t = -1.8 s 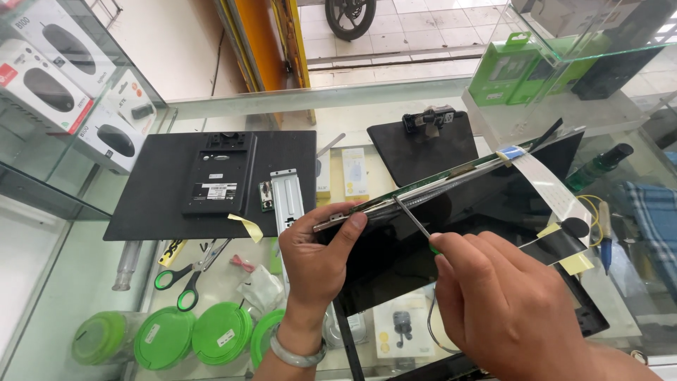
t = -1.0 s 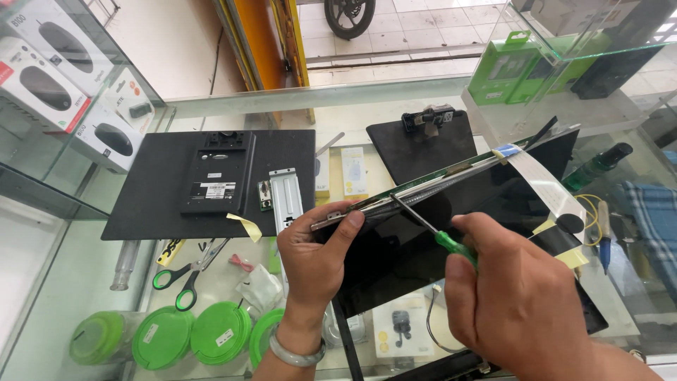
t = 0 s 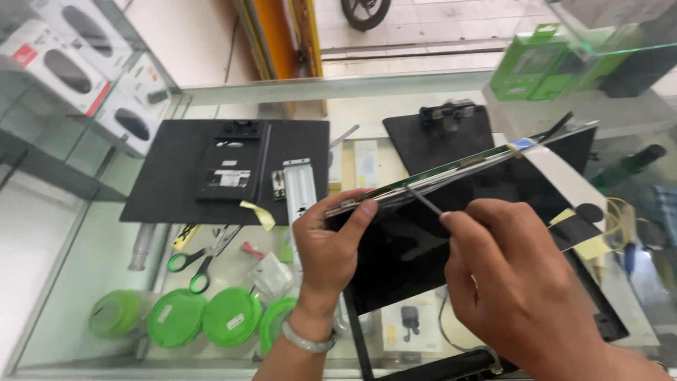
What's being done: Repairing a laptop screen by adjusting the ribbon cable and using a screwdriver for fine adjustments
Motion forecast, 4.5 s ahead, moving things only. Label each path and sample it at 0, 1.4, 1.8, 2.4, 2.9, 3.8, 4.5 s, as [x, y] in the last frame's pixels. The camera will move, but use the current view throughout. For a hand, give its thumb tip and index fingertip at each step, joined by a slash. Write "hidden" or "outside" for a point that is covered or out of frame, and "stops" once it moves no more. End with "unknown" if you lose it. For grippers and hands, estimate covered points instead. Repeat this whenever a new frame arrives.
green-handled screwdriver: [442, 215] [453, 203] [452, 205] [461, 193] [460, 195] [487, 195] [597, 184]
left hand: [373, 202]/[367, 192] [379, 207]/[388, 197] [374, 206]/[381, 192] [370, 203]/[378, 189] [370, 202]/[378, 189] [374, 209]/[383, 195] [386, 221]/[397, 205]
right hand: [452, 246]/[453, 217] [461, 206]/[479, 193] [485, 214]/[478, 205] [465, 211]/[466, 183] [463, 207]/[456, 198] [482, 214]/[464, 202] [564, 230]/[544, 226]

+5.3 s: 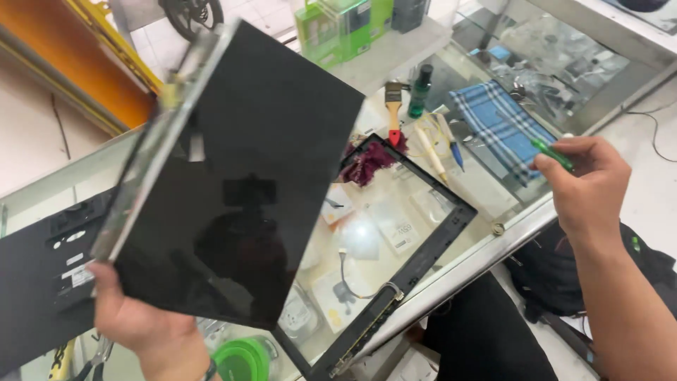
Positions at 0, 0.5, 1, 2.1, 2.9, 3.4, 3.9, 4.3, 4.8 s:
black LCD panel with ribbon cable: [235, 185] [125, 165] [132, 173] [167, 184] [201, 183] [254, 192] [271, 204] [280, 209] [282, 220]
green-handled screwdriver: [542, 148] [504, 198] [486, 190] stops
black precision screwdriver with pink cap: hidden hidden hidden [482, 115] [499, 101] [515, 88] [592, 144] [597, 194] [292, 252]
blue plaid pouch: [501, 127] [501, 127] [498, 125] [554, 102] [534, 139] stops
left hand: [97, 262]/[120, 223] [41, 317]/[50, 285] [48, 314]/[58, 292] [59, 309]/[98, 252] [104, 258]/[155, 229] [127, 259]/[163, 215] [160, 252]/[185, 214] [178, 247]/[183, 223] [187, 281]/[212, 259]
right hand: [537, 156]/[553, 154] [505, 205]/[509, 199] [496, 168]/[520, 148] [552, 148]/[556, 136] [475, 114]/[478, 112] [518, 81]/[523, 77] [615, 135]/[605, 132] [627, 189]/[616, 175] [323, 240]/[317, 232]

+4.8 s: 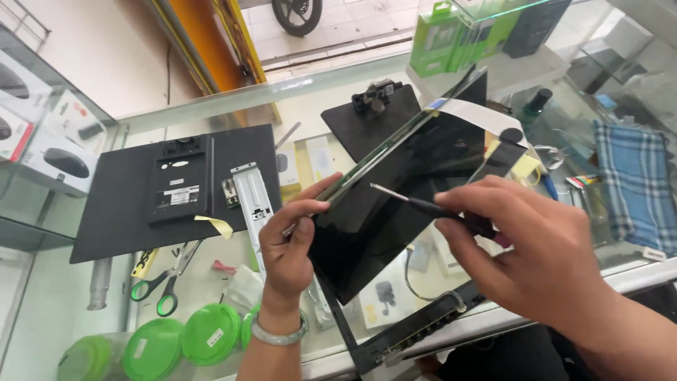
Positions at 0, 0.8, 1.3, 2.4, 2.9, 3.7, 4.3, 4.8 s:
black LCD panel with ribbon cable: [402, 188] [403, 172] stops
black precision screwdriver with pink cap: [439, 211] [396, 184] [391, 187] [387, 188] [382, 186] [388, 191] [389, 186] [389, 181]
left hand: [305, 218]/[327, 207] [326, 221]/[327, 224] [325, 224]/[325, 226] [326, 230]/[325, 233] [322, 227]/[320, 231] [321, 224]/[319, 226] [328, 228]/[326, 233] [330, 231]/[328, 236]
right hand: [448, 215]/[445, 206] [405, 206]/[396, 186] [398, 209]/[392, 191] [395, 208]/[404, 213] [388, 202]/[412, 223] [386, 210]/[417, 216] [397, 202]/[427, 219] [401, 194]/[417, 214]

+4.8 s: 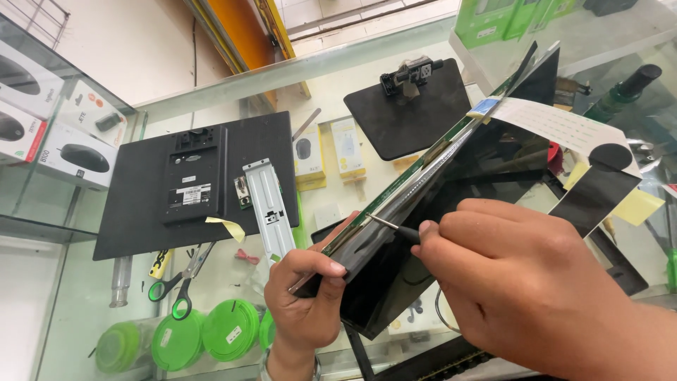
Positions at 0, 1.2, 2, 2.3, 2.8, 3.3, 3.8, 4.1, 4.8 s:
black LCD panel with ribbon cable: [434, 203] [433, 204] [436, 204] [434, 205] [432, 205] [427, 199] [416, 226] [415, 228] [407, 235]
black precision screwdriver with pink cap: [410, 234] [414, 240] [411, 243] [411, 241] [409, 241] [399, 219] [388, 235] [379, 241] [387, 226]
left hand: [337, 270]/[335, 274] [339, 278]/[340, 279] [340, 283]/[342, 281] [341, 282]/[342, 280] [336, 279]/[336, 278] [288, 261]/[307, 238] [304, 235]/[344, 219] [327, 245]/[341, 224] [328, 235]/[324, 233]
right hand: [429, 240]/[450, 268] [419, 251]/[471, 284] [418, 247]/[458, 275] [428, 244]/[439, 254] [405, 254]/[449, 268] [404, 226]/[412, 228] [379, 238]/[383, 238] [365, 244]/[366, 243] [382, 237]/[370, 222]

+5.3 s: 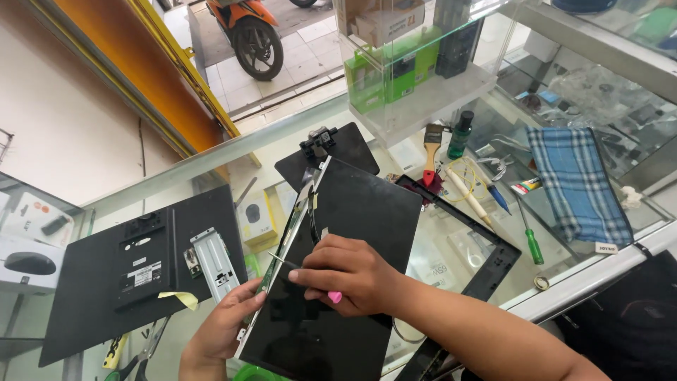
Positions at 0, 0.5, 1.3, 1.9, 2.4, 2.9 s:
black LCD panel with ribbon cable: [333, 270] [315, 267] [244, 199] [304, 222] [311, 223] [311, 223]
black precision screwdriver with pink cap: [305, 275] [445, 231] [386, 301] [310, 293] [330, 293] [333, 299]
black plastic screen bezel: [455, 323] [455, 323] [373, 325] [383, 313] stops
left hand: [265, 294]/[276, 279] [235, 295]/[246, 268] [206, 288]/[208, 264] [291, 297]/[289, 266] [297, 298]/[302, 263] [298, 299]/[302, 264]
right hand: [309, 293]/[291, 275] [452, 262]/[435, 250] [384, 319]/[382, 306] [320, 304]/[313, 287] [339, 292]/[335, 287] [340, 297]/[334, 293]

